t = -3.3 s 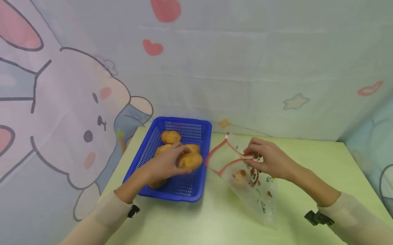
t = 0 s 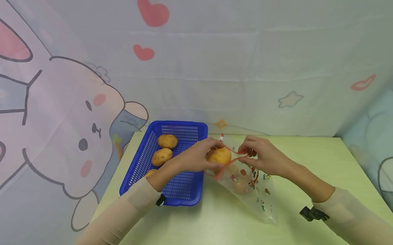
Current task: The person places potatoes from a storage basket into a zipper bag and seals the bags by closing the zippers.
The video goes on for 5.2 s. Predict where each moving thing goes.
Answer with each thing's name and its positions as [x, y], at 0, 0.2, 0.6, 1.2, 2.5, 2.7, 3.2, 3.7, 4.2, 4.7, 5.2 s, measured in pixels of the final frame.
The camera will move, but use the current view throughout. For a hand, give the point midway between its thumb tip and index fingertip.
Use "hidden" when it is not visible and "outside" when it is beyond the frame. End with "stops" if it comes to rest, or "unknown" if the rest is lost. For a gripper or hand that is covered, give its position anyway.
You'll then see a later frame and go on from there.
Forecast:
clear cartoon-print zipper bag with red seal: [244, 180] [244, 180] [242, 180] [242, 180] [251, 187] [250, 187] [251, 187] [252, 187] [256, 187] [257, 188] [262, 187]
yellow potato: [241, 183] [241, 183] [242, 185] [242, 186] [250, 190] [250, 190] [250, 190] [252, 191] [255, 191] [257, 192] [261, 192]
large yellow potato: [224, 171] [224, 172] [227, 174] [227, 175] [232, 181] [232, 181] [233, 181] [236, 184] hidden hidden hidden
yellow potato: [219, 157] [217, 156] [216, 157] [216, 158] [216, 171] [216, 171] [216, 176] [217, 181] [219, 182] [219, 180] [224, 169]
yellow potato: [152, 177] [152, 177] [152, 177] [150, 181] [185, 161] [203, 164] [217, 166] [218, 170] [224, 170] [227, 169] [236, 164]
left hand: [221, 154] [217, 154] [192, 154] [163, 167] [189, 158] [205, 160] [217, 163] [217, 164] [222, 166] [220, 162] [214, 161]
right hand: [236, 157] [236, 157] [235, 157] [235, 158] [235, 160] [235, 161] [235, 161] [233, 163] [233, 164] [236, 163] [246, 157]

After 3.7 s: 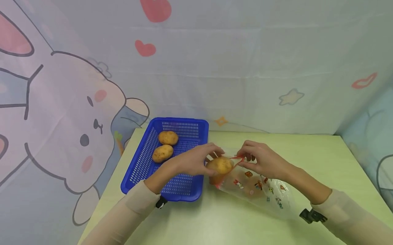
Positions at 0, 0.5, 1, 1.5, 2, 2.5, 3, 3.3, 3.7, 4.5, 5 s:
clear cartoon-print zipper bag with red seal: [253, 184] [257, 184] [258, 185] [263, 184] [273, 178] [257, 167] [255, 161] [254, 161] [255, 159] [256, 167] [246, 163]
yellow potato: [253, 188] [256, 188] [257, 189] [262, 189] [273, 184] hidden hidden hidden hidden hidden hidden
yellow potato: [217, 178] [220, 179] [220, 177] [225, 166] [231, 161] [239, 153] [244, 157] [244, 157] [244, 154] [249, 162] [236, 158]
yellow potato: [220, 167] [225, 167] [228, 166] [238, 161] [248, 154] [265, 170] [260, 174] [259, 172] hidden hidden hidden
left hand: [218, 161] [223, 163] [221, 159] [215, 159] [225, 158] [227, 147] [237, 135] [236, 134] [233, 135] [231, 145] [225, 140]
right hand: [234, 160] [234, 161] [236, 160] [247, 154] [261, 147] [279, 145] [282, 144] [278, 145] [280, 137] [275, 143] [264, 141]

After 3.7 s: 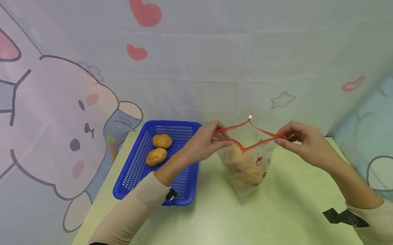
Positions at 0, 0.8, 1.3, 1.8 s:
clear cartoon-print zipper bag with red seal: [247, 162] [248, 170] [237, 167] [228, 172]
yellow potato: [236, 157] [241, 165] [228, 161] [220, 167]
left hand: [225, 138] [223, 148] [216, 143] [198, 151]
right hand: [271, 140] [266, 145] [255, 144] [235, 147]

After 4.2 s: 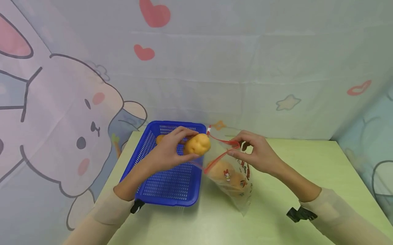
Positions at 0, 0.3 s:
yellow potato: [197, 145] [206, 150]
left hand: [197, 145] [206, 150]

